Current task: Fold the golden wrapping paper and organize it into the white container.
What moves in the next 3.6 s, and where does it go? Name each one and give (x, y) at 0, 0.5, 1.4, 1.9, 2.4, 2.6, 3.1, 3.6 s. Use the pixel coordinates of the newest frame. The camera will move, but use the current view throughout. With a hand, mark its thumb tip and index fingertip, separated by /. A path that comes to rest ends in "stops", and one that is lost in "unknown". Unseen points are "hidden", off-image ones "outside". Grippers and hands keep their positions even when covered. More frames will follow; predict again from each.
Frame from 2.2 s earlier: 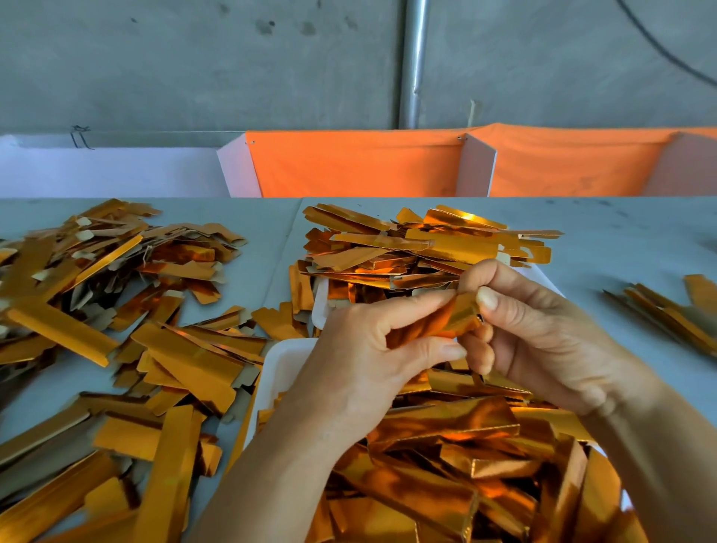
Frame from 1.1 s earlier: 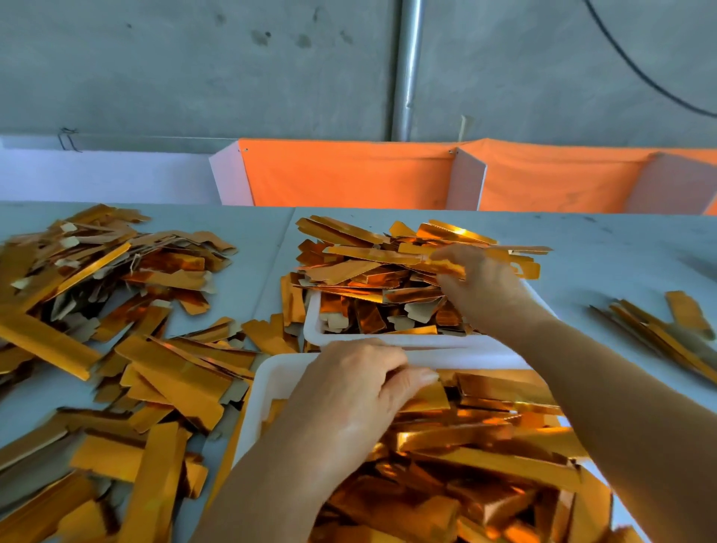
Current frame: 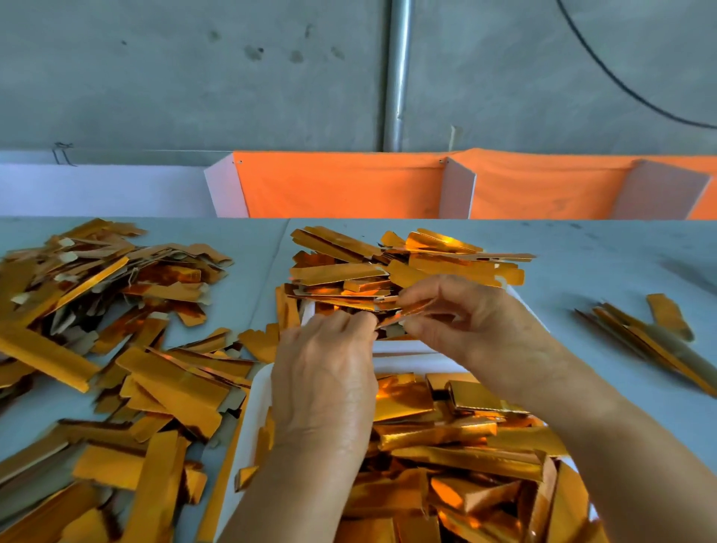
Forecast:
golden paper sleeve: (392, 317) (419, 325) (418, 321) (423, 321) (423, 324) (423, 334) (434, 337) (448, 353)
left hand: (362, 369)/(365, 349) (426, 335)/(409, 302) (430, 351)/(415, 291) (429, 343)/(425, 307) (420, 337)/(424, 321) (427, 336)/(426, 302) (426, 377)/(412, 316) (435, 372)/(434, 314)
right hand: (401, 321)/(393, 310) (444, 322)/(426, 314) (465, 325)/(456, 302) (468, 314)/(454, 300) (458, 332)/(444, 324) (457, 335)/(445, 334) (462, 327)/(445, 311) (484, 364)/(445, 346)

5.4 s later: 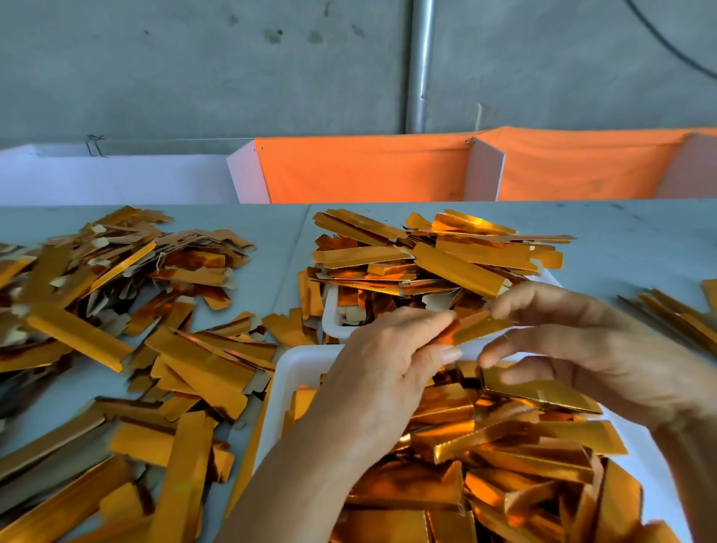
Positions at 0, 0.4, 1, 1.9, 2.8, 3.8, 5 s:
golden paper sleeve: (468, 328) hidden hidden (454, 330) (456, 323) (450, 335) (445, 331)

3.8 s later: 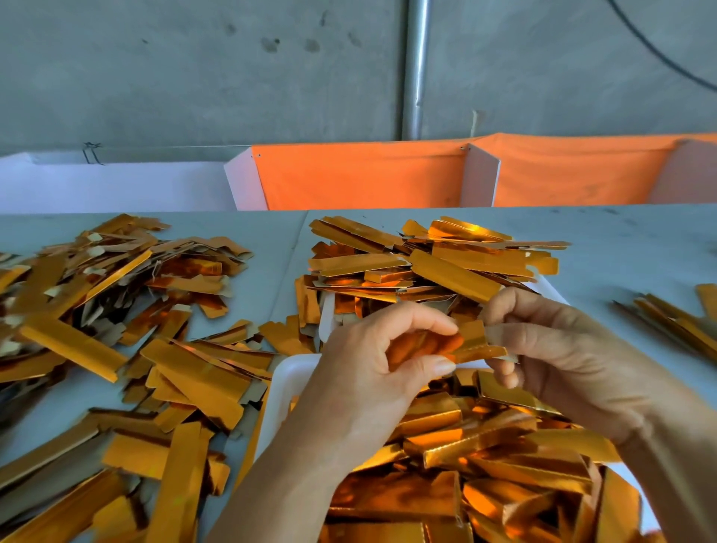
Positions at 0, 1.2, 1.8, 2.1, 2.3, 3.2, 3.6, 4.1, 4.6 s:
golden paper sleeve: (446, 344) (441, 339) (439, 342) (441, 342) (449, 349) (453, 344) (446, 340) (412, 305) (454, 332)
left hand: (457, 361)/(469, 328) (445, 355)/(458, 323) (442, 355)/(457, 325) (439, 356)/(461, 323) (437, 356)/(462, 324) (449, 360)/(475, 321) (453, 352)/(468, 291) (440, 311)/(409, 273) (442, 328)/(462, 282)
right hand: (482, 350)/(490, 338) (482, 328)/(466, 321) (479, 342)/(474, 327) (464, 355)/(471, 331) (476, 350)/(466, 329) (505, 334)/(479, 325) (504, 310)/(446, 340) (427, 397)/(443, 359) (488, 280)/(464, 299)

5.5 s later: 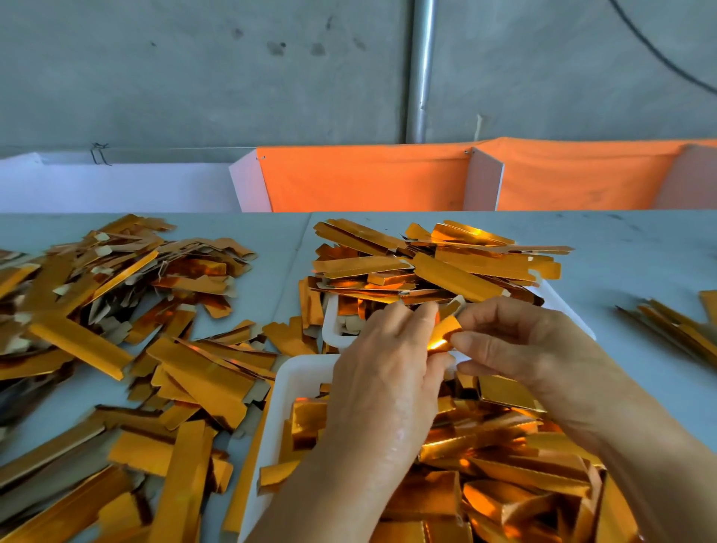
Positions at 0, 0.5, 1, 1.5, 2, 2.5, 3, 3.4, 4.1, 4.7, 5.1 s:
golden paper sleeve: (444, 330) (451, 333) (450, 334) (453, 343) (448, 350) (441, 352) (447, 365) (447, 359) (446, 361) (456, 371) (458, 366)
left hand: (472, 341)/(449, 274) (456, 331)/(471, 285) (470, 332)/(468, 332) (479, 351)/(472, 309) (485, 355)/(477, 302) (470, 362)/(472, 323) (480, 377)/(478, 329) (479, 372)/(477, 327) (476, 374)/(458, 331) (485, 382)/(479, 357) (486, 378)/(481, 350)
right hand: (456, 342)/(447, 339) (456, 337)/(440, 331) (473, 340)/(453, 335) (493, 320)/(466, 324) (491, 339)/(471, 318) (482, 353)/(472, 326) (474, 360)/(481, 358) (494, 348)/(461, 328) (477, 356)/(469, 338) (481, 379)/(472, 351) (479, 365)/(474, 348)

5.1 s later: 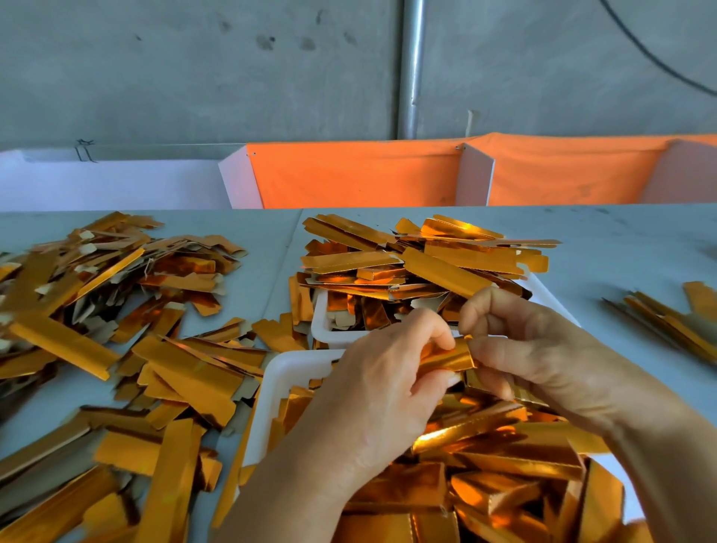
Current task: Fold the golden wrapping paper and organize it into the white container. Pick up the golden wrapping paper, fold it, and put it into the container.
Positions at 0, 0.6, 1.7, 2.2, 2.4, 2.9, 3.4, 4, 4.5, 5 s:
golden paper sleeve: (445, 358) (450, 368) (431, 369) (432, 372) (435, 363) (437, 365) (427, 366) hidden hidden hidden
golden paper sleeve with end tabs: (448, 272) (448, 272) (448, 272) (448, 272) (448, 272) (448, 272) (448, 272) (448, 272) (450, 269) (462, 321)
left hand: (473, 370)/(468, 341) (469, 380)/(467, 353) (468, 375)/(451, 344) (483, 406)/(449, 344) (479, 399)/(444, 345) (481, 397)/(451, 351) (466, 390)/(440, 354) (412, 319)/(416, 323) (416, 321)/(421, 323) (424, 361)/(431, 315)
right hand: (467, 357)/(461, 340) (470, 377)/(468, 350) (460, 366)/(440, 350) (478, 368)/(450, 355) (481, 333)/(439, 334) (472, 342)/(458, 347) (451, 339)/(459, 355) (515, 292)/(508, 293) (487, 286)/(475, 289) (482, 313)/(457, 314)

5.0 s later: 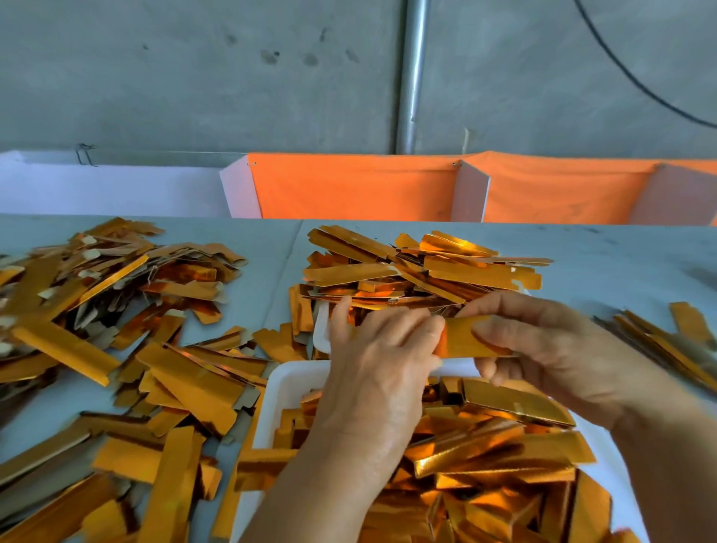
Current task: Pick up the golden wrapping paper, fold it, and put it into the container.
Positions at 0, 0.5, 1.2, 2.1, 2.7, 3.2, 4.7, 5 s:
golden paper sleeve with end tabs: (462, 337) (457, 343) (438, 327) (449, 339) (458, 336) (452, 336) (452, 341) (458, 340)
left hand: (423, 374)/(430, 330) (462, 344)/(452, 306) (455, 350)/(429, 281) (457, 355)/(441, 291) (465, 356)/(472, 309) (461, 361)/(449, 303) (460, 356)/(463, 297) (460, 349)/(465, 303)
right hand: (480, 330)/(455, 330) (491, 332)/(467, 331) (493, 335)/(467, 328) (479, 333)/(457, 354) (482, 334)/(457, 341) (472, 323)/(465, 341) (480, 325)/(468, 330) (479, 330)/(464, 333)

